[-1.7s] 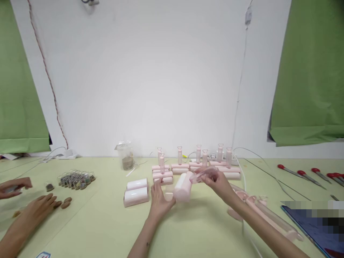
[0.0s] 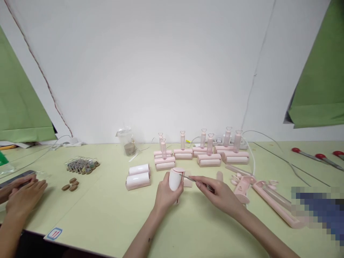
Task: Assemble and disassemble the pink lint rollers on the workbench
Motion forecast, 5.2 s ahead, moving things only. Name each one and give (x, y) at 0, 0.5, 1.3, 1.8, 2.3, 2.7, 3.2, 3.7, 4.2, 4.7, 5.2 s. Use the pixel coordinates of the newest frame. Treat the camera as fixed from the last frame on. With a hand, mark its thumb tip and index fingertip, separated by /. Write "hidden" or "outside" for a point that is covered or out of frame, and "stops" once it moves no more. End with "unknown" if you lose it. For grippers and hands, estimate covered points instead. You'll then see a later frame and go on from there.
white lint roll: (175, 181) (174, 180) (173, 186) (182, 191) (170, 179) (172, 181) (167, 173) (179, 167) (177, 165) (180, 180) (140, 184)
pink roller housing: (180, 179) (180, 179) (182, 189) (195, 202) (222, 194) (228, 191) stops
translucent roller cover: (188, 183) (188, 183) (188, 183) (188, 183) (188, 183) (188, 183) (188, 183) (188, 183) (188, 183) (181, 187) (142, 191)
thin metal pry tool: (195, 180) (194, 179) (193, 182) (201, 174) (203, 174) (192, 186) (205, 165) (185, 158) (224, 135) hidden hidden
white roller spindle: hidden hidden hidden hidden hidden hidden hidden (183, 163) (206, 150) hidden hidden
left hand: (181, 182)/(177, 179) (180, 182)/(176, 179) (183, 179)/(176, 177) (193, 187)/(183, 180) (175, 180)/(171, 172) (175, 183)/(172, 174) (171, 176)/(166, 164) (187, 171)/(183, 160) (181, 169)/(178, 156) (185, 192)/(182, 173) (143, 190)/(144, 177)
right hand: (198, 183)/(189, 178) (199, 183)/(189, 176) (191, 184)/(189, 171) (198, 178)/(195, 176) (202, 176)/(198, 176) (192, 186)/(186, 190) (203, 162)/(199, 162) (184, 166)/(183, 168) (225, 133)/(216, 135) unknown

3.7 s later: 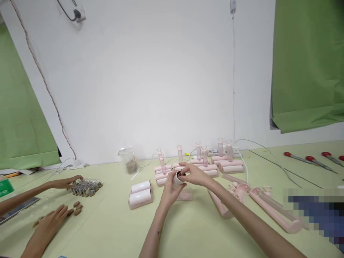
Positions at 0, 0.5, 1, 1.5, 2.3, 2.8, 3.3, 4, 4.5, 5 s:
white lint roll: (177, 180) (176, 178) (181, 194) (143, 202) (140, 195) stops
translucent roller cover: (184, 196) (184, 196) (182, 201) (145, 208) (140, 202) stops
thin metal pry tool: (182, 171) (206, 149) hidden hidden (191, 186) (247, 188) outside outside outside (273, 197)
white lint roll: (166, 180) (166, 180) (166, 180) (166, 180) (182, 215) (176, 208) stops
pink roller housing: (163, 176) (163, 176) (163, 176) (163, 176) (183, 209) (178, 202) stops
clear pink roller handle: (163, 164) (163, 164) (163, 164) (163, 164) (185, 185) (174, 184) stops
white roller spindle: (181, 176) (194, 162) hidden hidden hidden hidden hidden hidden hidden hidden
left hand: (185, 184)/(181, 173) (180, 182)/(176, 170) (187, 206)/(182, 187) (147, 208)/(147, 194) (187, 193)/(192, 187) (179, 188)/(179, 189) stops
right hand: (182, 179)/(181, 181) (206, 148)/(200, 149) unknown

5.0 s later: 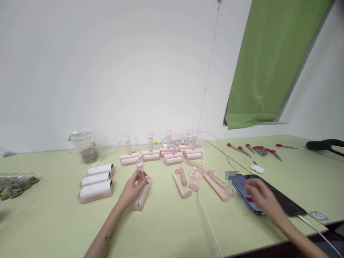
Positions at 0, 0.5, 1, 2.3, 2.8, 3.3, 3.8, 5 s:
thin metal pry tool: (220, 177) (155, 169) (143, 171) (192, 161) (235, 172) (292, 185) (289, 184) (290, 187)
white lint roll: (141, 196) (141, 200) (141, 210) (152, 200) (155, 199) stops
pink roller housing: (142, 191) (141, 194) (142, 204) (147, 197) (150, 195) stops
clear pink roller handle: (140, 173) (139, 175) (147, 183) (150, 178) stops
translucent roller cover: (139, 205) (138, 208) (139, 217) (149, 207) (154, 206) stops
left hand: (147, 177)/(147, 178) (147, 175)/(148, 179) (154, 186)/(152, 189) (151, 190)/(150, 183) (153, 194)/(153, 185) stops
right hand: (248, 184)/(247, 186) (156, 170)/(152, 171) (147, 171)/(151, 176) (186, 164)/(192, 166) (260, 184)/(257, 187) (287, 193)/(289, 200) (283, 191)/(286, 196) (284, 192)/(284, 197)

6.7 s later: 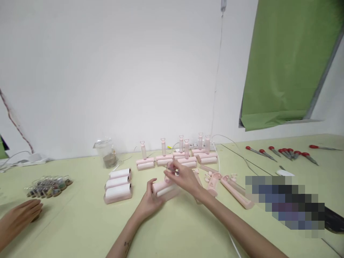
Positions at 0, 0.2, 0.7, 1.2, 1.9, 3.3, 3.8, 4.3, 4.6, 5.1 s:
thin metal pry tool: (173, 171) (185, 158) (187, 176) (198, 163) (171, 185) (196, 164) (170, 179) (165, 190) (166, 189) (171, 183)
white lint roll: (166, 190) (157, 178) (165, 194) (156, 194) (153, 185) (162, 179) (148, 182) (151, 185) stops
pink roller housing: (164, 185) (162, 178) (172, 192) (163, 191) (157, 182) (189, 182) hidden hidden hidden (183, 200)
clear pink roller handle: (169, 172) (175, 164) (184, 181) (200, 170) hidden hidden hidden hidden hidden hidden
translucent roller cover: (168, 196) (151, 191) hidden hidden (160, 190) stops
left hand: (162, 198)/(158, 181) (155, 186)/(143, 173) (169, 174)/(168, 179) (156, 176)/(163, 179) (161, 182)/(157, 177) (166, 165)/(161, 168) (152, 184)/(148, 176) (155, 187)/(152, 178) stops
right hand: (167, 171)/(170, 171) (177, 161)/(176, 162) (178, 175)/(181, 183) (192, 163)/(195, 161) (173, 187)/(169, 190) (191, 163)/(191, 170) (173, 181)/(172, 186) (169, 191)/(167, 199) (169, 191)/(167, 200) (172, 185)/(171, 192)

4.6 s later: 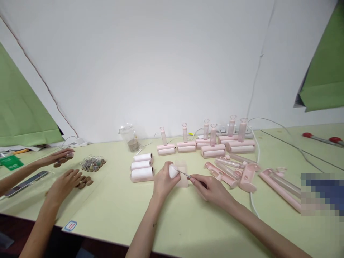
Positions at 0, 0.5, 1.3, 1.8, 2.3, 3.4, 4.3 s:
thin metal pry tool: (188, 176) (194, 171) (187, 154) (232, 144) (219, 150) (216, 184) (205, 164)
white lint roll: (173, 171) (172, 172) (183, 164) (180, 165) (182, 174) (142, 180) (138, 179)
pink roller housing: hidden (211, 191) (211, 191) (211, 191) (211, 191) (217, 189) (220, 185)
translucent roller cover: (182, 177) (182, 177) (182, 177) (182, 177) (188, 181) (144, 186) (138, 185)
pink lint roller head: (213, 150) (213, 150) (213, 150) (213, 150) (213, 150) (213, 150) (184, 193)
clear pink roller handle: (213, 136) (213, 136) (213, 136) (213, 136) (213, 136) (213, 136) (193, 164)
white roller spindle: hidden hidden (185, 157) (218, 158) (209, 170) hidden hidden
left hand: (177, 173)/(174, 164) (175, 173)/(172, 165) (191, 168)/(186, 156) (184, 160)/(178, 159) (182, 158)/(176, 156) (140, 186)/(147, 174) (198, 166)/(198, 157)
right hand: (193, 179)/(190, 187) (195, 173)/(194, 180) (184, 159)/(188, 166) (233, 138)/(225, 146) (216, 151)/(211, 158) (218, 188)/(215, 182) (199, 159)/(197, 159)

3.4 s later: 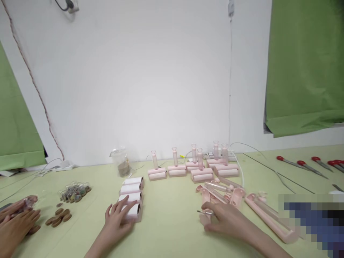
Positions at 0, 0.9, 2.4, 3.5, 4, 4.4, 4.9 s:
thin metal pry tool: (205, 213) (192, 190) hidden (197, 185) (199, 183) (206, 179) (213, 176)
pink lint roller head: (202, 174) (174, 225) (186, 207) (179, 194) (178, 203) (176, 209) (175, 205)
clear pink roller handle: (200, 161) (183, 189) (181, 189) (191, 184) (198, 191) (211, 194) (219, 188)
left hand: (127, 219)/(136, 203) (187, 192)/(186, 183) (188, 202)/(178, 180) (167, 185)/(174, 193) (181, 194)/(184, 197) (179, 198)/(181, 204) (180, 195)/(176, 195)
right hand: (207, 217)/(205, 211) (186, 185)/(185, 184) (205, 191)/(198, 179) (188, 188)/(186, 183) (189, 188)/(192, 192) (204, 174)/(207, 185) (213, 181)/(211, 177)

